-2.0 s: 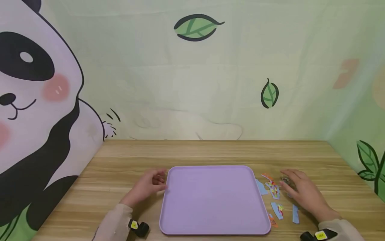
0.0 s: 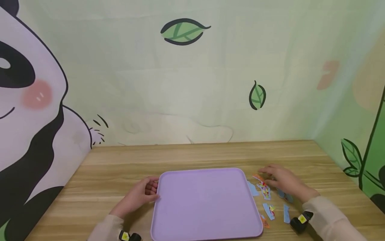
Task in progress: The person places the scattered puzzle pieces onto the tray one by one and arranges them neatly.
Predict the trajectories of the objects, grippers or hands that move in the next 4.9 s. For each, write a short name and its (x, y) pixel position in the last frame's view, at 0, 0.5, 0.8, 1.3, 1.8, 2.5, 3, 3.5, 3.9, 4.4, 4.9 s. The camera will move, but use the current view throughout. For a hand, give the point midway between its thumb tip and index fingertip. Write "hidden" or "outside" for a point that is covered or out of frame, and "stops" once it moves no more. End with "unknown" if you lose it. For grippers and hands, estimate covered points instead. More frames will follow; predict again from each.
orange puzzle piece: (258, 178) (258, 178) (258, 178) (259, 177) (259, 177) (260, 177) (261, 173) (256, 170) (248, 168) (232, 172) (218, 178)
right hand: (254, 172) (252, 173) (251, 173) (251, 173) (252, 173) (254, 174) (254, 171) (249, 168) (243, 166) (229, 169) (216, 175)

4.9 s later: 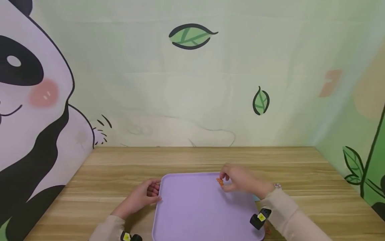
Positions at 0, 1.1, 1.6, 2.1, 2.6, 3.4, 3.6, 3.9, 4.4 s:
orange puzzle piece: (220, 181) (195, 190) (191, 190) (190, 192) stops
right hand: (218, 178) (195, 185) (192, 186) (191, 188) (191, 181) (207, 167) (212, 165) (219, 163) (231, 166)

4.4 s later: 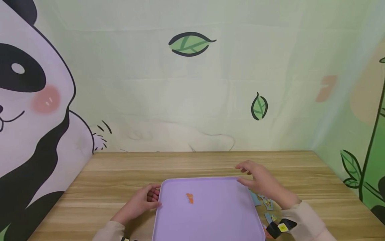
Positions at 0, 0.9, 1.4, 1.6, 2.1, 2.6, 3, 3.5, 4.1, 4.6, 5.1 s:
multicolored patterned puzzle piece: (267, 202) (267, 202) (267, 202) (267, 202) (266, 199) (266, 199) (267, 199) (266, 198) (265, 195) (260, 192) (252, 188)
right hand: (231, 169) (247, 182) (254, 189) (254, 192) (254, 194) (254, 194) (255, 194) (255, 192) (253, 190) (250, 186) (242, 183)

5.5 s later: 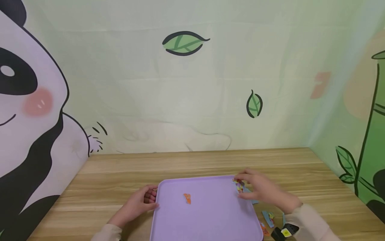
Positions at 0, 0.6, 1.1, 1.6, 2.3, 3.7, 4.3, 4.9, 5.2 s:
multicolored patterned puzzle piece: (240, 185) (224, 187) (211, 189) (197, 190) (184, 196) (179, 201) stops
right hand: (231, 181) (216, 184) (204, 186) (191, 187) (179, 193) (174, 197) (174, 196) (176, 187) (181, 182)

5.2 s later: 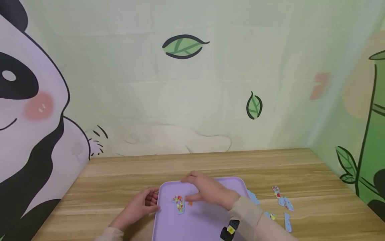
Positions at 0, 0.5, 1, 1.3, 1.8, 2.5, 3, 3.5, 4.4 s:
right hand: (182, 184) (192, 179) (204, 173) (211, 172) (224, 172) (240, 177) (244, 185) (243, 190) (242, 190)

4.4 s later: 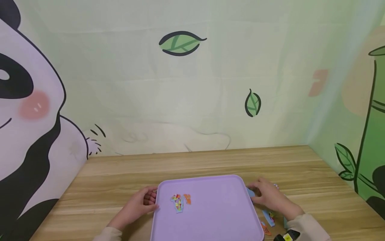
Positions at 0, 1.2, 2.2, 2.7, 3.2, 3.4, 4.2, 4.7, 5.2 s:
plain light blue puzzle piece: (252, 194) (255, 196) (252, 187) (241, 185) (230, 187) (227, 188) (209, 195) (199, 199) (197, 200)
right hand: (241, 188) (245, 185) (242, 175) (232, 174) (222, 175) (219, 176) (204, 184) (196, 188) (193, 189)

